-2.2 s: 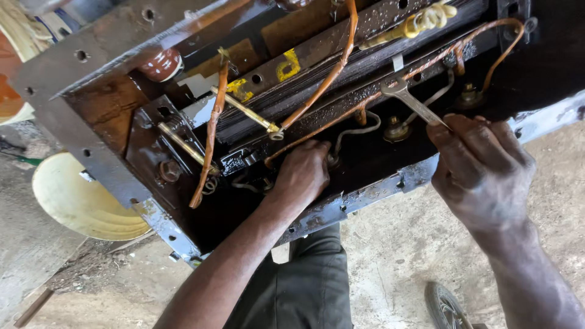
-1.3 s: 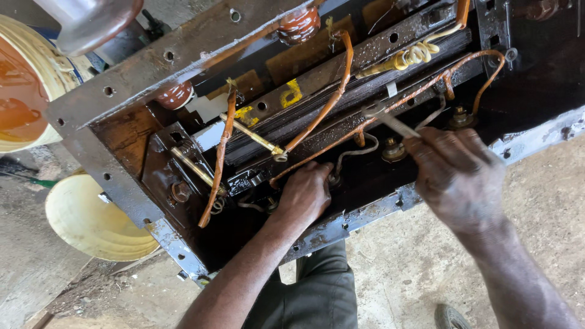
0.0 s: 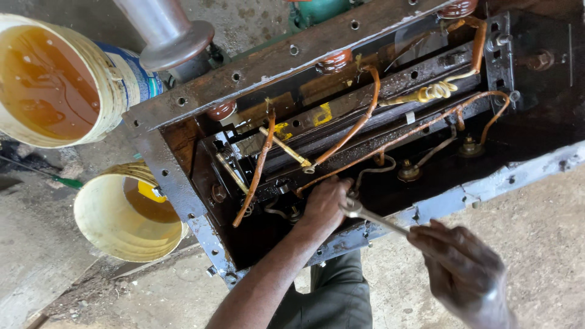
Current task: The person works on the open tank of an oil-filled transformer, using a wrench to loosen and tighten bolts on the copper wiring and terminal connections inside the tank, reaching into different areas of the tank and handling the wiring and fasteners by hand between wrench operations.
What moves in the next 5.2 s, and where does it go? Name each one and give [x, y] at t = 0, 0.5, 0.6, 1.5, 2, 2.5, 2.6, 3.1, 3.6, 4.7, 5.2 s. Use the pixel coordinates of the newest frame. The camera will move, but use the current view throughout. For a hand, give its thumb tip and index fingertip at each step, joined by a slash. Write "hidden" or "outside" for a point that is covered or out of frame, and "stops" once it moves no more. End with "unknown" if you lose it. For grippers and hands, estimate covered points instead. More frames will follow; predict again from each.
silver double open-ended wrench: [384, 223] [357, 268] [359, 266] [375, 261] [377, 262] [413, 264] [417, 262] [401, 242] [360, 192] [335, 211] hidden
left hand: [351, 202]/[348, 186] [313, 174]/[325, 167] [311, 173]/[323, 163] [345, 155]/[351, 147] [331, 166]/[330, 164] [313, 194]/[317, 194] [317, 192]/[321, 202] [325, 198]/[331, 188] [341, 190]/[345, 160] [349, 198]/[355, 183] [341, 203]/[352, 191]
right hand: [422, 241]/[416, 238] [378, 290]/[379, 282] [377, 287]/[378, 279] [388, 278]/[389, 266] [386, 278]/[386, 267] [416, 284]/[413, 268] [424, 284]/[418, 268] [418, 261]/[415, 255] [373, 197]/[374, 200] [306, 241]/[315, 235] [305, 249]/[304, 237]

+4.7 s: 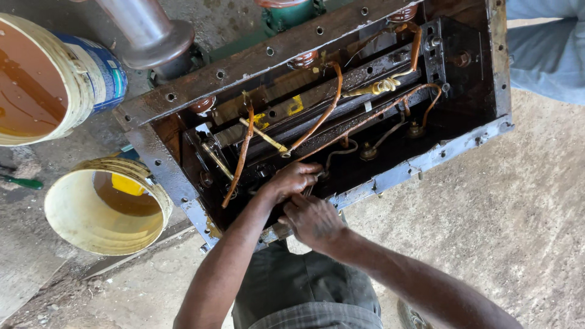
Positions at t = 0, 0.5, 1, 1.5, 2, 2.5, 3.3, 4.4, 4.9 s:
silver double open-ended wrench: [308, 191] hidden hidden hidden hidden hidden [347, 182] [334, 194] [304, 191]
left hand: [320, 179]/[325, 166] [313, 184]/[322, 174] [314, 194]/[325, 174] [306, 190]/[314, 175] [321, 188]/[314, 159] [324, 188]/[326, 184] [331, 198]/[323, 200] [323, 177]/[327, 169] [320, 183]/[320, 170]
right hand: [284, 219]/[291, 214] [284, 227]/[282, 216] [274, 220]/[276, 216] [286, 226]/[282, 221] [305, 234]/[303, 227] [306, 255]/[318, 238] [369, 234]/[388, 223] [349, 218]/[333, 217] [297, 218]/[282, 204]

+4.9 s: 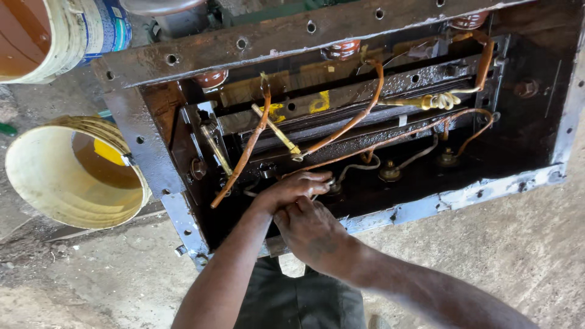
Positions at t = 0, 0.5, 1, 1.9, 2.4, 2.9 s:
silver double open-ended wrench: [314, 196] [316, 191] [322, 196] [333, 207] [316, 195] hidden
left hand: [328, 188]/[330, 173] [314, 203]/[325, 178] [331, 189]/[336, 181] [311, 186]/[327, 166] [325, 182]/[333, 165] [332, 162]/[342, 151]
right hand: [300, 225]/[286, 205] [284, 232]/[283, 212] [302, 217]/[296, 221] [333, 246]/[327, 232] [299, 217]/[297, 205] [294, 188]/[285, 176]

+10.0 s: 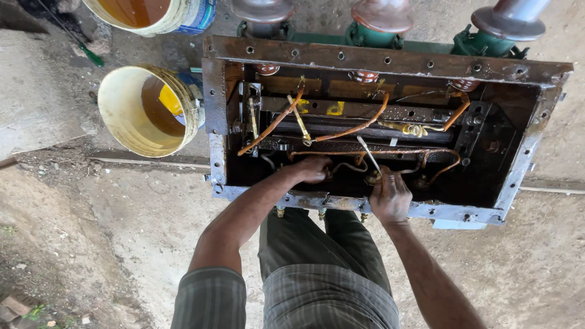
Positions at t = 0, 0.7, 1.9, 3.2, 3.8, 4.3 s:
silver double open-ended wrench: [373, 160] [373, 162] [271, 218] [239, 189] [243, 189] [242, 195]
left hand: [329, 174]/[333, 170] [324, 171]/[323, 160] [286, 204]/[308, 203] [257, 181]/[265, 187] [260, 184]/[266, 192] [260, 189]/[267, 197]
right hand: [384, 178]/[384, 165] [382, 181]/[383, 168] [286, 225]/[298, 212] [322, 212]/[323, 207] [311, 212]/[312, 202] [304, 212]/[302, 206]

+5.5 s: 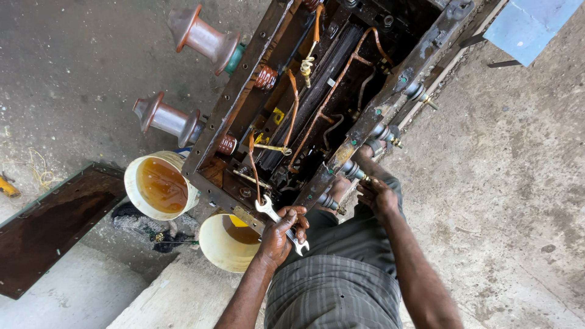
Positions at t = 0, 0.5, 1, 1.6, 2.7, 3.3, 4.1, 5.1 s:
silver double open-ended wrench: [282, 225] [286, 221] [313, 214] [324, 216] [271, 217] [267, 215] [275, 219] [283, 219]
small brass nut: hidden hidden [325, 217] hidden [284, 219] [280, 218] [288, 220] [296, 220]
small brass washer: hidden hidden [331, 207] hidden [368, 176] stops
left hand: [291, 210]/[302, 211] [296, 207]/[307, 208] [322, 200]/[337, 196] [334, 204]/[345, 201] [278, 201]/[293, 198] [274, 200]/[289, 197] [282, 203]/[296, 200] [291, 201]/[308, 200]
right hand: [375, 179]/[366, 175] [368, 177]/[359, 174] [358, 202]/[361, 190] [358, 208]/[358, 199] [372, 172]/[374, 171] [379, 169]/[377, 170] [388, 166]/[366, 179] [388, 165]/[370, 179]

